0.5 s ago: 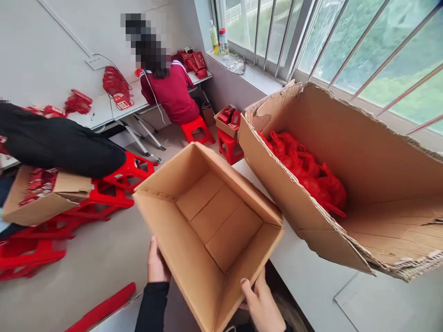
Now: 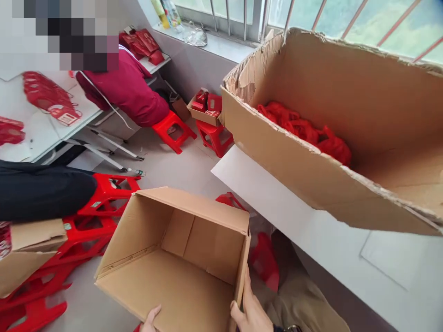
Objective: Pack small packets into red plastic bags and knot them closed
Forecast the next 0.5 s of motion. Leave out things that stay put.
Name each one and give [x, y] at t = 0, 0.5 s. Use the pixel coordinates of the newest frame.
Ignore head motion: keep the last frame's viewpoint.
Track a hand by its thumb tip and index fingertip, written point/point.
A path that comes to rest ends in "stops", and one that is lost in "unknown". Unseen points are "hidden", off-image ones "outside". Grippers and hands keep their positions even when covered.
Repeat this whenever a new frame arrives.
empty cardboard box: [179, 263] [214, 228]
left hand: [155, 296]/[160, 301] [199, 244]/[199, 243]
right hand: [232, 305]/[243, 264] [246, 250]/[249, 244]

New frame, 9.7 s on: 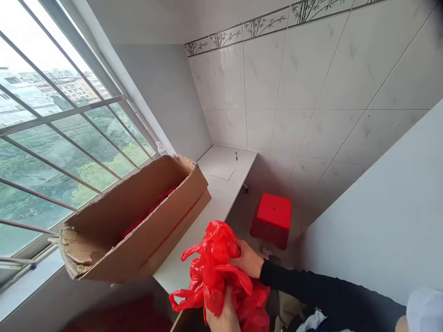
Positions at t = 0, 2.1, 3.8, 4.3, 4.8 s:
bunch of red plastic bags: [221, 275] [269, 150] [204, 149] [204, 139] [207, 145]
left hand: [223, 274]/[218, 273] [272, 157]/[267, 155] [206, 151]/[205, 153] [212, 148]/[206, 150] [188, 189]/[191, 191]
right hand: [220, 268]/[220, 252] [274, 158]/[277, 161] [206, 151]/[209, 153] unknown

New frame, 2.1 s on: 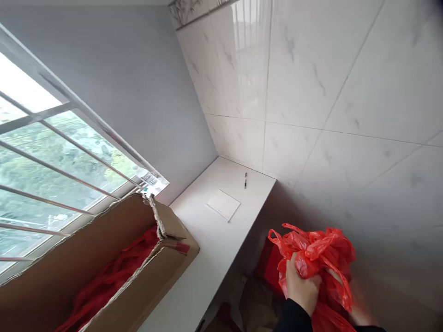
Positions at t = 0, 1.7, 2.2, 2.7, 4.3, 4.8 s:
bunch of red plastic bags: [318, 272] [197, 178] [201, 162] [207, 166] [210, 162] [210, 162]
left hand: [320, 278]/[306, 254] [203, 180]/[201, 181] [212, 176]/[204, 175] [160, 264]/[169, 256] unknown
right hand: [323, 266]/[324, 259] [204, 178]/[209, 179] unknown

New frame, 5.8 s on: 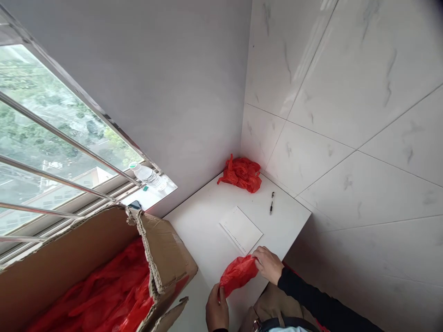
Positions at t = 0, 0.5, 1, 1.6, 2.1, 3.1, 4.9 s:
single red plastic bag: [238, 274] [241, 277] [241, 276] [241, 278] [241, 284] [242, 285] [240, 299]
left hand: [223, 287]/[225, 286] [228, 288]/[228, 283] [231, 284]/[230, 278] [218, 294]/[220, 292] [220, 298]/[219, 298] [219, 296]/[217, 298] [214, 307]/[214, 305]
right hand: [251, 262]/[252, 261] [250, 274]/[250, 268] [249, 270]/[251, 268] [259, 266]/[258, 258] [259, 269]/[257, 259] [261, 286]/[263, 279] unknown

